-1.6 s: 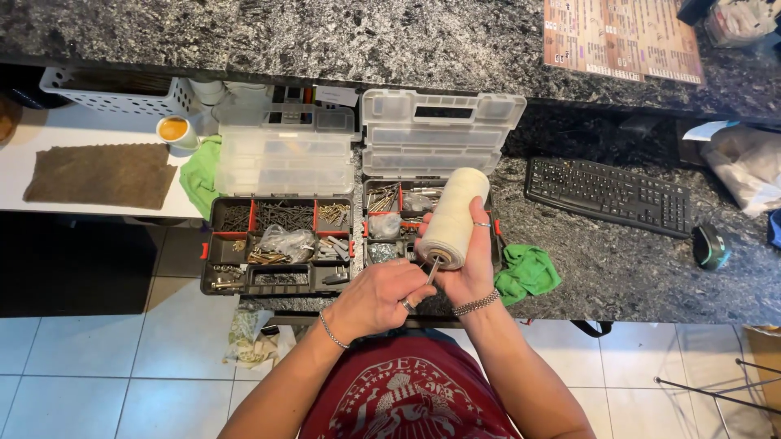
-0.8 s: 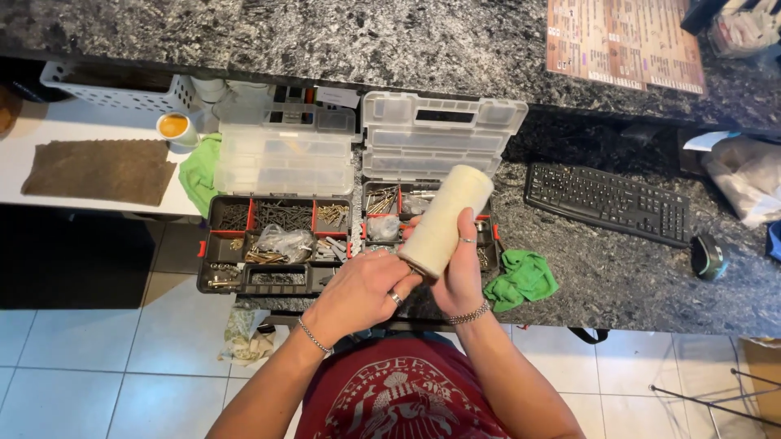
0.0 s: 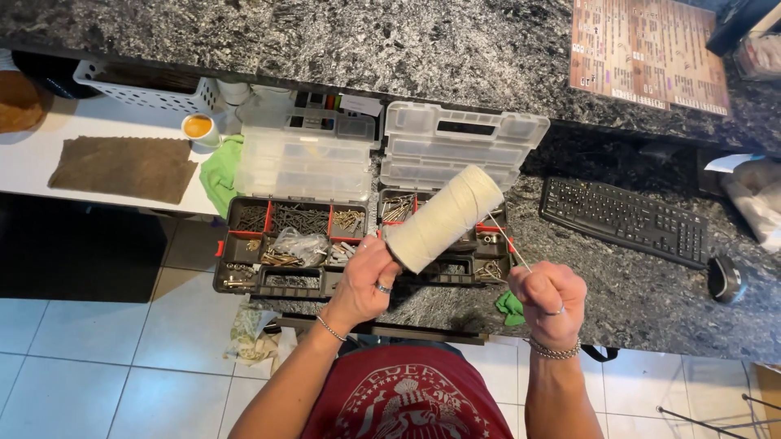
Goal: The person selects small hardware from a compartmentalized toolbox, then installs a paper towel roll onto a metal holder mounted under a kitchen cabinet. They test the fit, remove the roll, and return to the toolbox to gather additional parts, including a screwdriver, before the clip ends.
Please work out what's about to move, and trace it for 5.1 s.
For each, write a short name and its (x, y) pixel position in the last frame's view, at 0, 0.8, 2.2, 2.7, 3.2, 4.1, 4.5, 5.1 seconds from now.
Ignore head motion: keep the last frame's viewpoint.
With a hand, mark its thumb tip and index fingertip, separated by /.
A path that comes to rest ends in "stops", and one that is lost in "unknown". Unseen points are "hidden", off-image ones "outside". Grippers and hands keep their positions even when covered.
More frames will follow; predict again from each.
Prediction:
spool of white twine: (444, 219) (439, 213) (453, 314) (450, 360) (415, 305) (447, 344) (430, 304) (426, 301)
flat metal bracket: hidden hidden hidden (402, 342) (404, 331) (407, 315) hidden hidden
left hand: (398, 268)/(396, 277) (393, 277)/(394, 281) (397, 302)/(399, 289) (406, 358)/(388, 336) (386, 282)/(376, 307) (411, 321)/(391, 318) (392, 284)/(385, 305) (401, 275)/(393, 300)
right hand: (529, 281)/(528, 303) (508, 275)/(496, 290) (486, 340)/(439, 316) (495, 385)/(406, 354) (426, 336)/(422, 287) (472, 360)/(434, 358) (439, 336)/(435, 289) (428, 326)/(430, 284)

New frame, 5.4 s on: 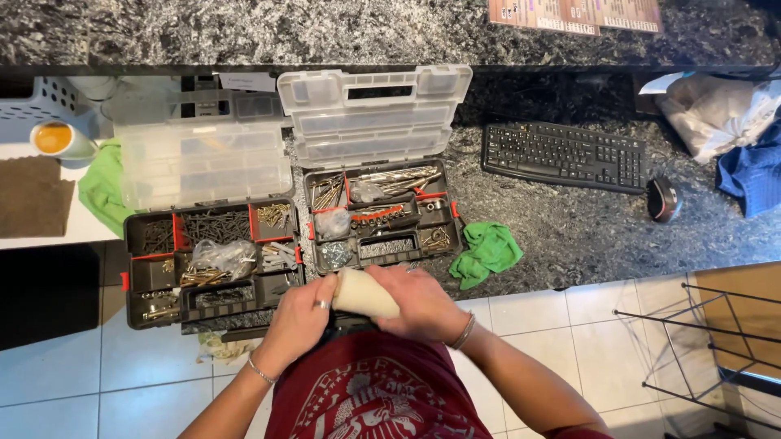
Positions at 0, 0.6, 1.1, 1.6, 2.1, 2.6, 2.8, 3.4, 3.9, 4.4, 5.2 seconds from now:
spool of white twine: (367, 295) (372, 299) (396, 305) (411, 294) (542, 230) stops
flat metal bracket: hidden hidden hidden (319, 268) (337, 216) (263, 207) (267, 206) (274, 205) (300, 205) (311, 222) (327, 227)
small plastic bag of washers: (332, 223) (332, 223) (332, 223) (332, 223) (316, 220) (299, 216) (302, 218) (312, 218) (325, 219) (328, 223) (336, 224)
left hand: (333, 285)/(332, 305) (339, 280)/(335, 304) (360, 292)/(348, 310) (313, 261)/(317, 283) (337, 232)/(332, 220) (281, 219)/(268, 210) (284, 217)/(276, 208) (299, 212)/(285, 207) (302, 212)/(290, 222) (305, 233)/(306, 229) (325, 224)/(323, 218)
right hand: (382, 323)/(363, 279) (384, 331)/(375, 282) (403, 336)/(392, 282) (417, 324)/(413, 274) (522, 233)/(560, 220) (531, 232)/(564, 223) stops

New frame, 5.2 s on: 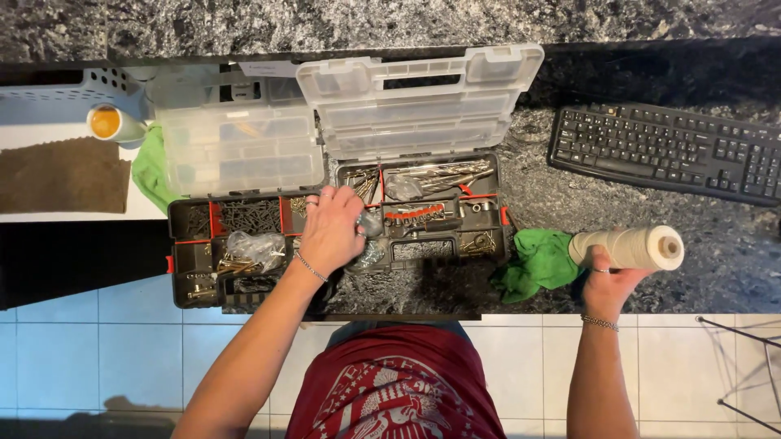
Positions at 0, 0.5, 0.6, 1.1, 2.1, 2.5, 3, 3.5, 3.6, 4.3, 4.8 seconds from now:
spool of white twine: (627, 248) (630, 249) (631, 249) (629, 248) (448, 311) (457, 310) (461, 304) (460, 296) (455, 294) (396, 313) (391, 321)
flat metal bracket: (361, 228) (402, 225) (393, 218) (393, 230) (370, 332) (396, 194) (408, 208) (420, 222) (399, 224) (335, 327) hidden
left hand: (359, 224)/(357, 218) (394, 225)/(394, 227) (389, 217)/(390, 222) (388, 226)/(390, 229) (356, 318)/(357, 337) (392, 210)/(388, 190) (381, 162)/(380, 160) (415, 220)/(407, 216) (399, 232)/(388, 234) (325, 324)/(320, 329) (324, 344)/(326, 341)
right hand: (600, 246)/(654, 238) (602, 248)/(648, 239) (601, 248)/(646, 238) (599, 249)/(642, 238) (449, 339)/(451, 283) (452, 338)/(460, 287) (451, 327)/(465, 282) (452, 321)/(460, 273) (448, 320)/(456, 272) (391, 343)/(392, 294) (389, 352)/(384, 298)

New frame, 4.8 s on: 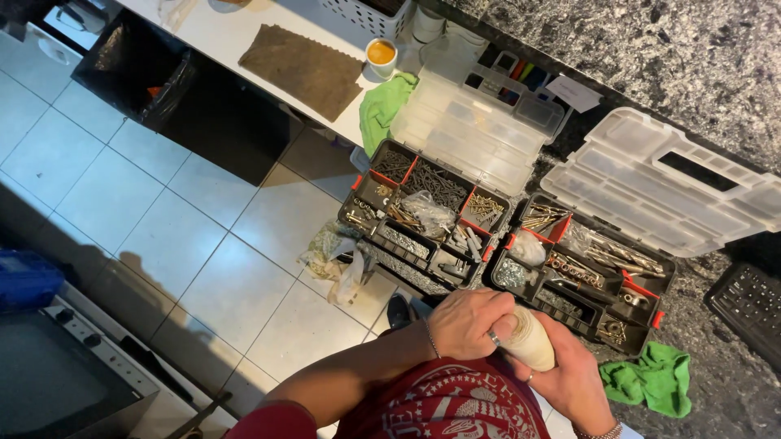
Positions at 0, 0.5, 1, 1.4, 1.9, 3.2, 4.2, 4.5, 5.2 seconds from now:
spool of white twine: (527, 338) (530, 379) (528, 330) (512, 331) (512, 331) (508, 329) (507, 330) (507, 331) (518, 324)
flat metal bracket: hidden hidden hidden (423, 177) hidden hidden hidden hidden (392, 229)
left hand: (510, 317)/(500, 316) (519, 348)/(506, 341) (445, 215)/(419, 208) (443, 188)/(435, 195) (416, 216)/(408, 212) (419, 209)/(405, 206) (396, 214)/(399, 212) (408, 217)/(400, 209) (396, 213)/(407, 219)
right hand: (510, 362)/(528, 314) (544, 397)/(506, 368) (517, 353)/(528, 316) (503, 355)/(512, 315) (503, 353)/(511, 315) (500, 354)/(508, 317) (501, 353)/(508, 316) (501, 354)/(507, 316) (511, 344)/(531, 312)

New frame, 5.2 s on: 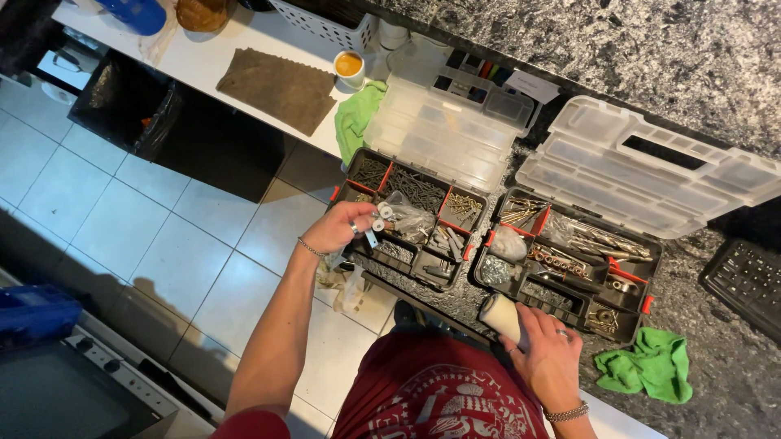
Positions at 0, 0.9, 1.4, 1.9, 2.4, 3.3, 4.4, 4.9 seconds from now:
spool of white twine: (508, 321) hidden hidden hidden hidden hidden (525, 332) (525, 332)
flat metal bracket: (371, 238) hidden hidden hidden (468, 298) (472, 304) hidden hidden
metal roller with white wheels: (381, 217) (501, 294) (506, 294) (505, 294) (507, 296) (501, 299) (389, 219) (364, 195)
left hand: (373, 222)/(386, 227) (502, 303)/(476, 317) (504, 302)/(474, 310) (501, 293)/(478, 311) (496, 311)/(509, 269) (497, 317)/(506, 278) (396, 230)/(382, 215) (346, 199)/(349, 201)
right hand: (503, 342)/(519, 308) (515, 299)/(509, 294) (512, 303)/(506, 296) (515, 300)/(505, 295) (516, 302)/(509, 296) (522, 299)/(509, 285) (506, 314)/(495, 299) (499, 317)/(484, 302)

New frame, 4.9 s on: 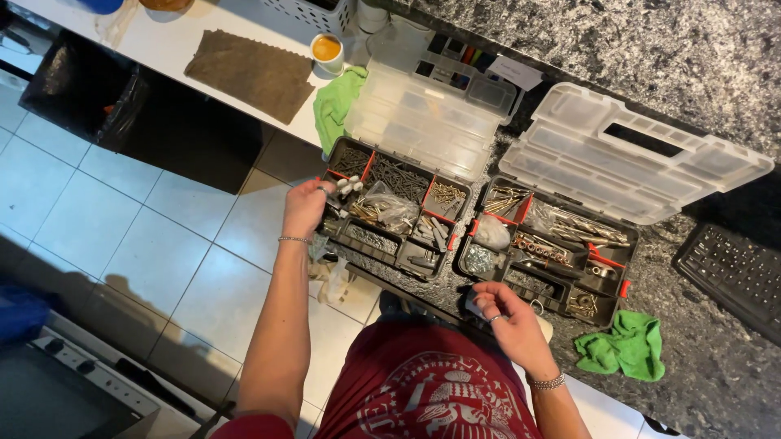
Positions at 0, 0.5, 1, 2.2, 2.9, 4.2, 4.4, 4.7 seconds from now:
spool of white twine: (512, 317) (512, 317) (501, 312) (504, 313) (500, 319) (482, 309) stops
flat metal bracket: hidden (298, 183) (263, 196) (292, 216) (323, 226) (438, 285) (437, 292) (437, 295)
brass anchor bolt: hidden hidden hidden (306, 204) (335, 217) (463, 281) (469, 290) (469, 295)
left hand: (331, 191)/(333, 192) (287, 182)/(299, 176) (253, 192)/(253, 186) (290, 216)/(302, 191) (328, 224)/(326, 231) (464, 286)/(468, 283) (467, 292)/(466, 287) (466, 297)/(471, 292)
right hand: (489, 305)/(474, 291) (491, 306)/(477, 293) (508, 338)/(517, 310) (510, 339)/(524, 301) (496, 345)/(516, 307) (475, 332)/(497, 292) stops

